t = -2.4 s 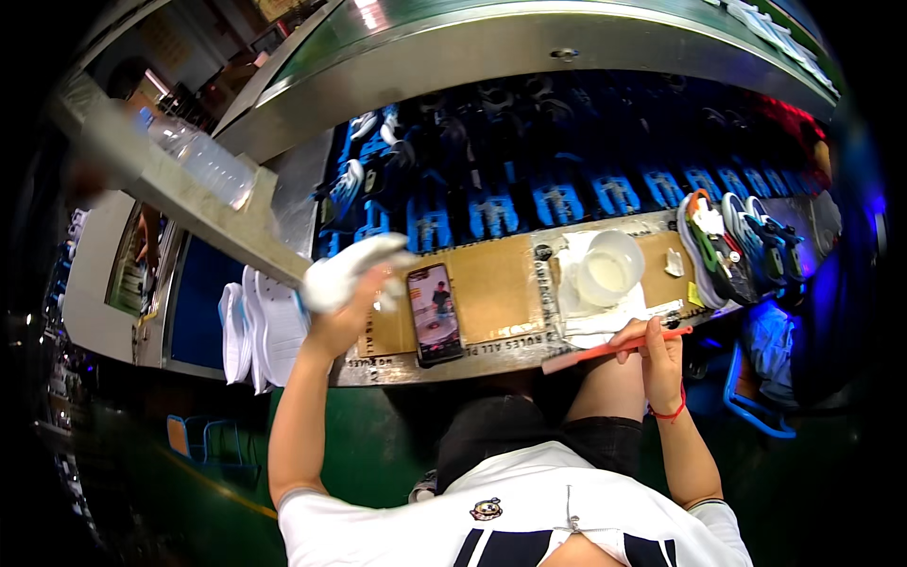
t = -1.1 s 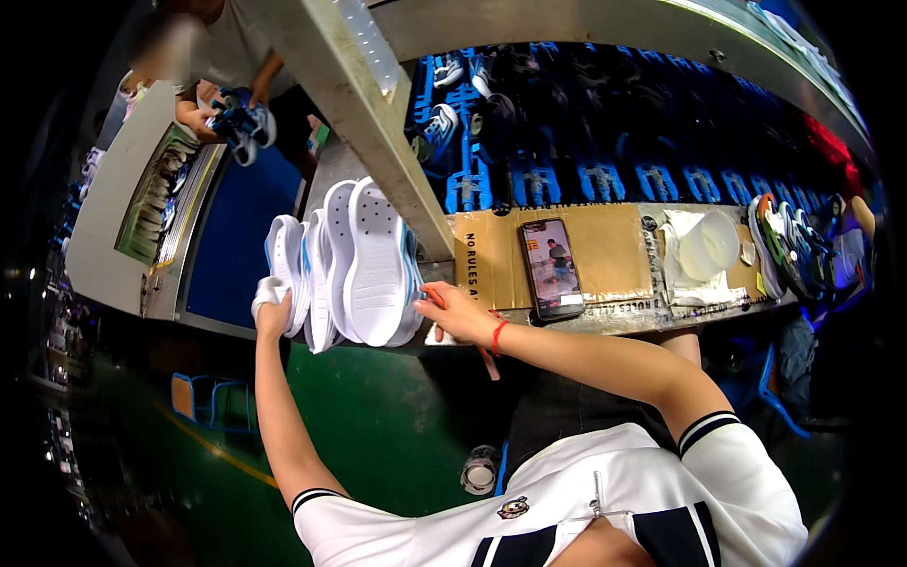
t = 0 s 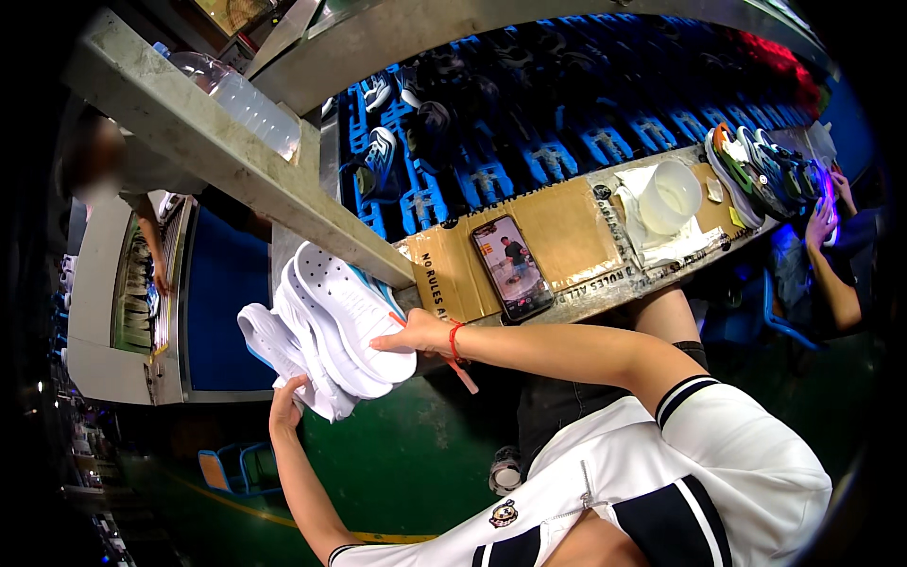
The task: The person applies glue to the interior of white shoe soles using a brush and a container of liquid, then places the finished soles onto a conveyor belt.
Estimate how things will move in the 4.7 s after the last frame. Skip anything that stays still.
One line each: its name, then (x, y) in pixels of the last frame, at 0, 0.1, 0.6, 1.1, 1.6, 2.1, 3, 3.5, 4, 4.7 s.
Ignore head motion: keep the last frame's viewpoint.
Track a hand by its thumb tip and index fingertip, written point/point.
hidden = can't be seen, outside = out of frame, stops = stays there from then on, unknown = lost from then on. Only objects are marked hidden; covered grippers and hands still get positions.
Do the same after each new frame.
orange glue brush: (442, 354) (443, 355) (451, 353) (495, 375) (590, 353) (612, 313) (636, 291) (640, 292) (635, 282) (629, 253)
stack of white soles: (347, 319) (352, 320) (350, 327) (393, 356) (491, 346) (532, 262) (565, 231) (574, 225) stops
second stack of white soles: (291, 357) (294, 364) (292, 362) (337, 407) (407, 414) (445, 308) (441, 284) (423, 287) (433, 271) (472, 252)
left hand: (302, 378)/(300, 364) (302, 383)/(302, 368) (291, 370)/(301, 356) (332, 417)/(345, 398) (404, 417)/(410, 395) (446, 329)/(433, 302) (425, 299)/(414, 284) (394, 301)/(399, 289) (396, 294)/(384, 266) (411, 268)/(413, 261)
right hand: (374, 347)/(402, 348) (376, 344)/(404, 346) (383, 352)/(392, 317) (431, 387)/(429, 357) (546, 382)/(514, 326) (569, 308)/(558, 258) (606, 272)/(595, 243) (614, 269)/(607, 245) (614, 265)/(610, 244) (607, 264)/(605, 224)

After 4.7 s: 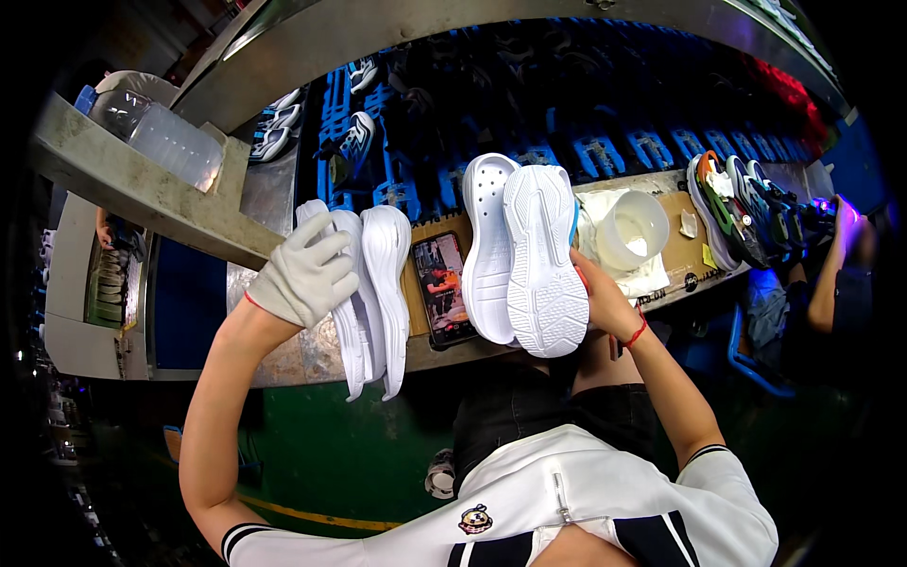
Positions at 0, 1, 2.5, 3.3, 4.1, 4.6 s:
orange glue brush: (584, 281) (694, 257) (675, 242) (631, 296) (665, 239) (673, 221)
white sole with blue trim: (344, 309) (447, 245) (566, 250) (582, 298) (509, 295) (492, 290)
left hand: (338, 287)/(339, 283) (413, 294)/(432, 246) (558, 278)/(563, 257) (531, 277)/(582, 293) (560, 329)/(536, 267) (555, 315)/(518, 255)
right hand: (559, 289)/(563, 246) (758, 218)/(691, 243) (676, 239)/(665, 231) (621, 305)/(609, 297) (664, 242)/(653, 233) (679, 220)/(668, 209)

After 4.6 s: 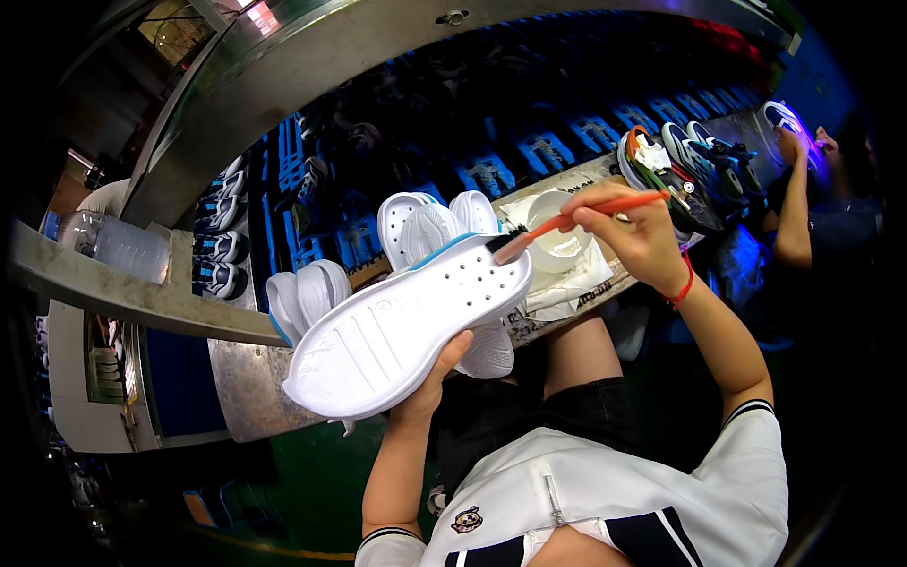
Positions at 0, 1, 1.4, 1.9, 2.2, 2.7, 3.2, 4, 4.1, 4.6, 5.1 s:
orange glue brush: (574, 220) (670, 207) (627, 268) (607, 289) (602, 291) (607, 280) (592, 203) (599, 197) (580, 209) (575, 148) (537, 230)
white sole with blue trim: (408, 326) outside hidden hidden hidden hidden hidden hidden hidden hidden hidden
white sole with blue trim: hidden hidden (336, 339) (331, 348) (333, 347) (292, 292) (379, 278) (460, 270) (467, 268) (488, 315) (476, 315)
left hand: (472, 338)/(430, 288) outside (304, 264)/(326, 232) (328, 328)/(340, 318) (329, 331)/(334, 326) (259, 266)/(262, 245) (348, 337)/(367, 299) (430, 299)/(468, 280) (435, 299)/(475, 279) (449, 323)/(504, 316) (442, 313)/(512, 315)
right hand: (580, 217)/(567, 208) (703, 206)/(678, 196) (646, 258)/(626, 257) (624, 279)/(606, 279) (617, 283)/(600, 283) (618, 273)/(604, 274) (591, 198)/(590, 200) (606, 190)/(589, 188) (580, 204)/(567, 198) (575, 140)/(563, 143) (537, 218)/(527, 226)

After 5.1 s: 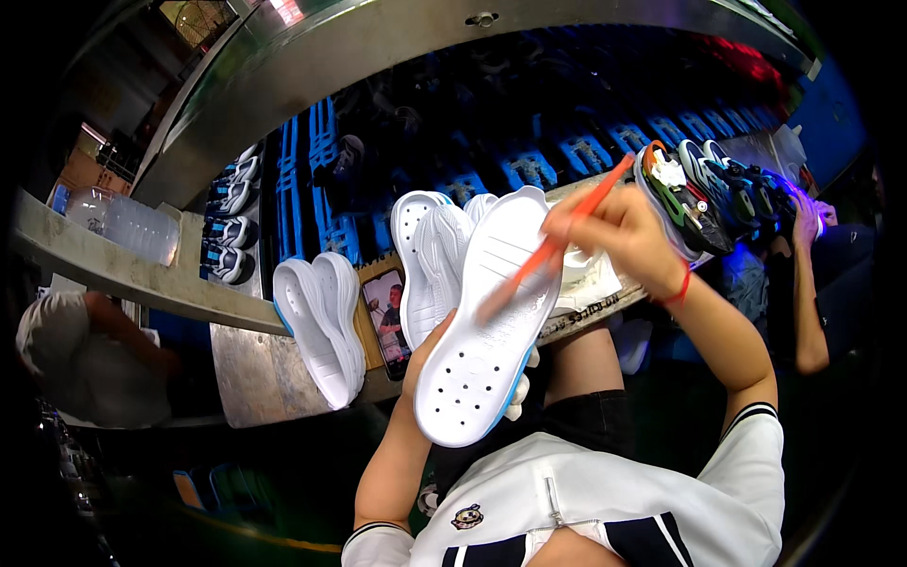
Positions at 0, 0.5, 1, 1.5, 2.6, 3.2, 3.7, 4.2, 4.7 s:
orange glue brush: (558, 238) (630, 184) (588, 233) (597, 242) (716, 210) (622, 293) (631, 257) (601, 215) (634, 206)
white sole with blue trim: (490, 318) (444, 291) (432, 316) (423, 325) outside hidden hidden hidden hidden
white sole with blue trim: hidden hidden hidden hidden hidden (321, 333) (317, 321) (422, 285) (482, 282)
left hand: (455, 312)/(525, 319) (459, 344)/(468, 296) (486, 340)/(457, 288) (481, 335)/(441, 284) outside (320, 309)/(331, 302) (282, 300)/(298, 285) (357, 314)/(412, 287) (450, 303)/(489, 286)
right hand: (559, 226)/(548, 233) (645, 172)/(626, 172) (589, 230)/(580, 229) (600, 237)/(588, 231) (745, 208)/(722, 194) (639, 285)/(621, 284) (641, 251)/(628, 248) (599, 213)/(600, 216) (641, 199)/(627, 198)

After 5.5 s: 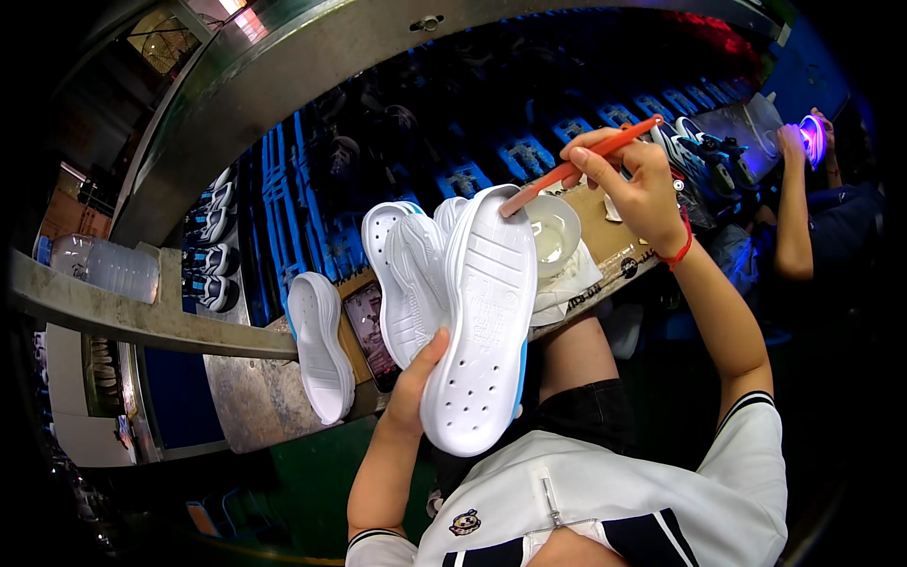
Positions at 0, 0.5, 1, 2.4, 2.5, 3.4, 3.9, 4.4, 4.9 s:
orange glue brush: (578, 164) (513, 287) (591, 165) (548, 299) (528, 339) (632, 242) (593, 270) (572, 206) (589, 210)
white sole with blue trim: (480, 320) (487, 318) (484, 310) (423, 345) (419, 341) outside hidden hidden hidden
white sole with blue trim: hidden hidden hidden hidden hidden (315, 352) (317, 358) (368, 263) (433, 271)
left hand: (438, 331)/(494, 320) (439, 312)/(511, 313) (443, 331)/(495, 314) (456, 326)/(442, 290) (456, 328)/(419, 283) outside (322, 325)/(325, 326) (359, 326)/(352, 272) (388, 301)/(435, 276)
right hand: (580, 153)/(568, 155) (509, 299)/(500, 292) (601, 153)/(585, 156) (557, 295)/(542, 292) (536, 334)/(518, 329) (654, 229)/(632, 226) (607, 259)/(588, 260) (570, 204)/(571, 205) (587, 206)/(585, 206)

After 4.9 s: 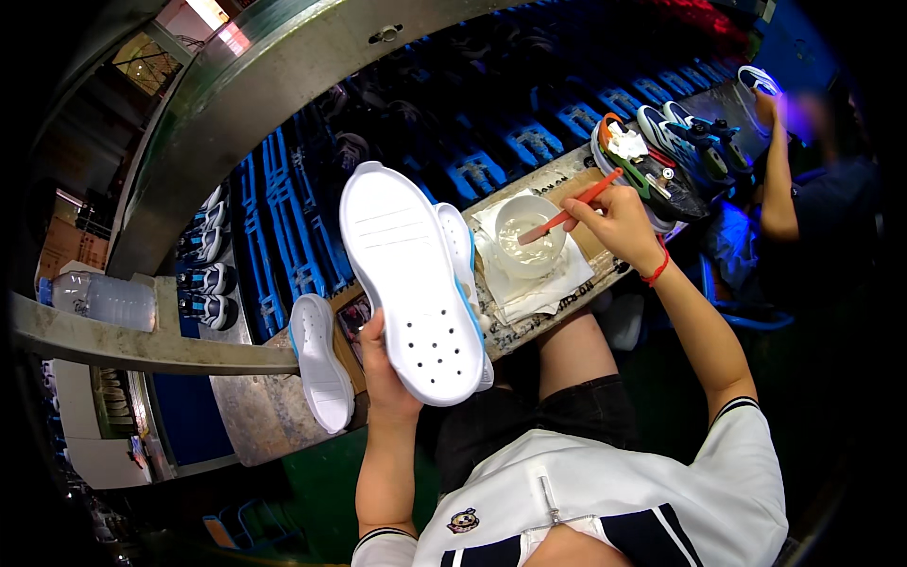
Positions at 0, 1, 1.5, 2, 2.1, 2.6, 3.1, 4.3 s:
orange glue brush: (572, 207) (502, 180) (546, 172) (479, 258) (497, 235) (530, 212) (499, 315) (611, 264)
white sole with blue trim: (411, 283) (462, 330) (455, 324) (404, 325) (393, 320) (376, 323) (394, 339) hidden
left hand: (373, 314)/(419, 286) (421, 325)/(497, 329) (410, 325)/(492, 322) (459, 344)/(423, 290) (444, 348)/(415, 293) (432, 335)/(397, 292) (416, 316)/(390, 298) (305, 327)/(314, 314)
right hand: (569, 203)/(568, 203) (495, 191)/(483, 193) (553, 157)/(536, 166) (479, 264)/(468, 255) (504, 235)/(493, 223) (533, 210)/(525, 206) (505, 315)/(491, 312) (627, 253)/(610, 253)

